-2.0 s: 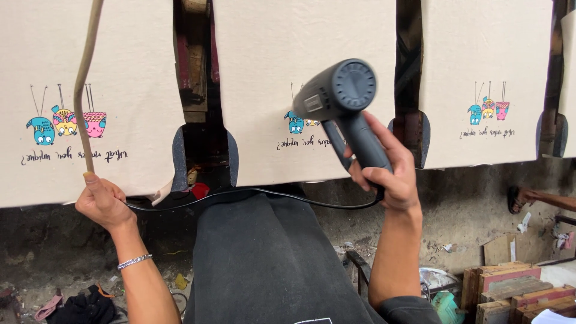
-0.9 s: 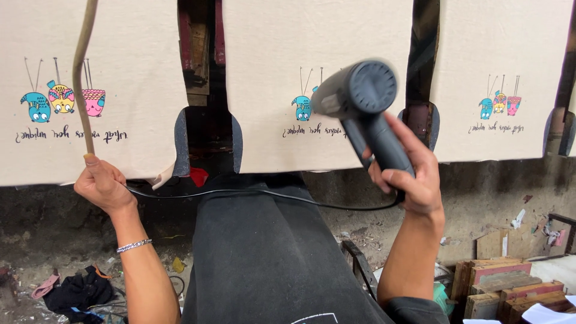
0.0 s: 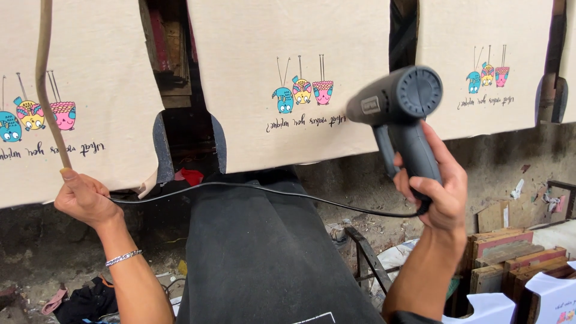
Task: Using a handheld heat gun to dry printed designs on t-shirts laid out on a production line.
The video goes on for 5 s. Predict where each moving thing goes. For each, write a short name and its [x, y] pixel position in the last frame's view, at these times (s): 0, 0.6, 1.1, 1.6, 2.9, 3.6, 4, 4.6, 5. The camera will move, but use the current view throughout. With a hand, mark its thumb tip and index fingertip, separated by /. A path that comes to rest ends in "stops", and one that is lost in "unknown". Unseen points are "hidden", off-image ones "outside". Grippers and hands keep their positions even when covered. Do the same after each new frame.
dark gray heat gun: [402, 112] [397, 122] [373, 131] [319, 120] outside outside outside outside outside
tan and black power cord: [50, 119] [49, 125] [50, 119] [51, 123] outside outside outside outside outside
left hand: [65, 171]/[99, 194] [63, 174]/[100, 193] [65, 170]/[100, 194] [62, 167]/[98, 189] outside outside outside outside outside
right hand: [413, 179]/[422, 122] [414, 192]/[419, 135] [402, 202]/[399, 139] [360, 187]/[349, 124] [41, 175]/[16, 91] outside outside outside outside

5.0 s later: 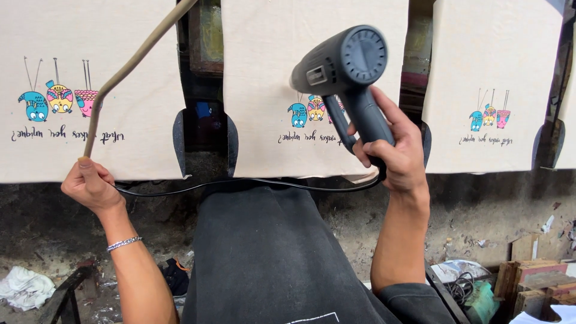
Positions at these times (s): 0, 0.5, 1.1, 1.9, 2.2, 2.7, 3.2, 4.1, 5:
dark gray heat gun: [348, 78] [406, 88] [389, 85] [370, 93] [415, 107] [343, 94] [395, 100] [355, 109] [343, 127]
right hand: [367, 150]/[368, 87] [406, 151]/[419, 100] [392, 151]/[408, 91] [382, 161]/[391, 99] [417, 171]/[436, 115] [360, 168]/[365, 103] [401, 166]/[415, 109] [374, 179]/[378, 118] [371, 194]/[368, 132]

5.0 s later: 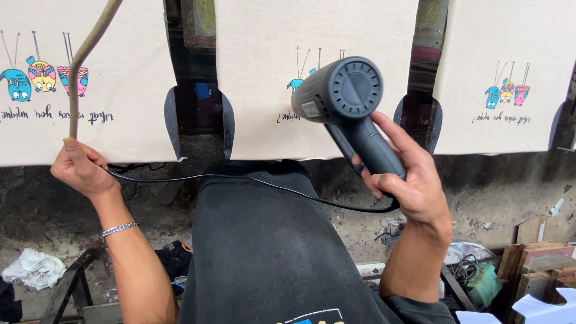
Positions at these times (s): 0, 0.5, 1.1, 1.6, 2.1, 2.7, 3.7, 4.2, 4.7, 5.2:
dark gray heat gun: [347, 106] [401, 109] [343, 114] [427, 130] [322, 119] [428, 129] outside outside outside outside
tan and black power cord: [73, 97] [72, 97] [74, 96] [72, 99] [72, 97] [73, 104] outside outside outside outside
left hand: [67, 142]/[101, 161] [69, 141]/[102, 161] [69, 140]/[102, 160] [69, 141]/[102, 160] [67, 135]/[100, 159] [65, 134]/[97, 161] outside outside outside outside
right hand: [376, 180]/[374, 112] [405, 184]/[422, 121] [370, 187]/[372, 122] [429, 199]/[450, 141] [348, 193]/[348, 128] [439, 213]/[457, 144] outside outside outside outside

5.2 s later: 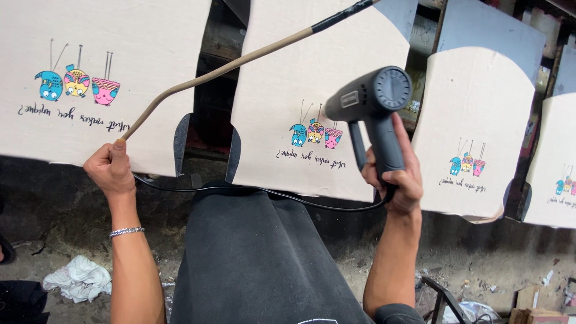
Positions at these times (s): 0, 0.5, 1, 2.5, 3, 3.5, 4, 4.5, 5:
dark gray heat gun: [373, 108] [360, 112] [390, 132] [337, 139] [376, 155] [361, 160] [348, 169] [372, 169] [341, 170]
tan and black power cord: [151, 106] [139, 105] [148, 107] [140, 109] [137, 108] [140, 112] [136, 109] [138, 111] [133, 109]
right hand: [387, 175]/[393, 113] [374, 184]/[378, 121] [400, 198]/[409, 138] [361, 212]/[357, 145] [390, 225]/[397, 165] [380, 232]/[383, 170] [367, 240]/[368, 177] [390, 241]/[392, 181] [369, 240]/[365, 178]

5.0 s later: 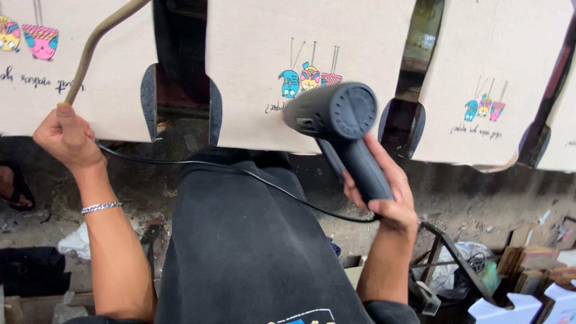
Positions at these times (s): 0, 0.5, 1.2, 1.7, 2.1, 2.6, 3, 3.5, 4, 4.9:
dark gray heat gun: [340, 126] [332, 84] outside outside outside outside outside outside outside outside
tan and black power cord: [84, 65] [104, 61] outside outside outside outside outside outside outside outside
left hand: [65, 104]/[87, 135] [64, 112]/[65, 145] outside outside outside outside outside outside outside outside
right hand: [373, 207]/[369, 134] [390, 174]/[369, 80] outside outside outside outside outside outside outside outside

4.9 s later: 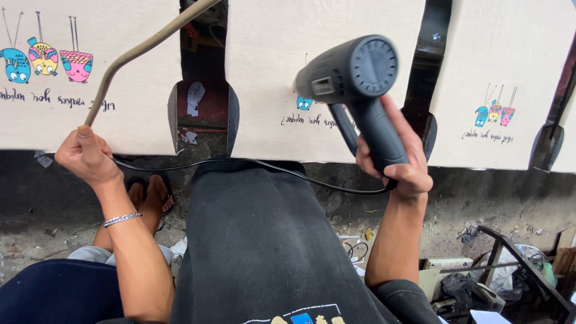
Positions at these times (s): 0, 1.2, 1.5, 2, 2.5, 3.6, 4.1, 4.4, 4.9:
dark gray heat gun: [357, 88] [408, 104] [361, 108] [411, 133] [330, 134] [332, 133] [358, 50] [165, 62] outside
tan and black power cord: [104, 87] [104, 88] [106, 86] [104, 88] [106, 85] [106, 88] [43, 103] outside outside
left hand: [81, 127]/[104, 152] [84, 124]/[105, 150] [87, 123]/[105, 150] [85, 126]/[106, 152] [83, 125]/[105, 151] [84, 124]/[107, 153] [3, 156]/[25, 174] outside outside
right hand: [390, 171]/[383, 94] [425, 183]/[430, 110] [392, 190]/[385, 116] [432, 210]/[435, 142] [372, 208]/[352, 138] [379, 205]/[352, 139] [378, 175]/[362, 108] [209, 168]/[198, 110] outside

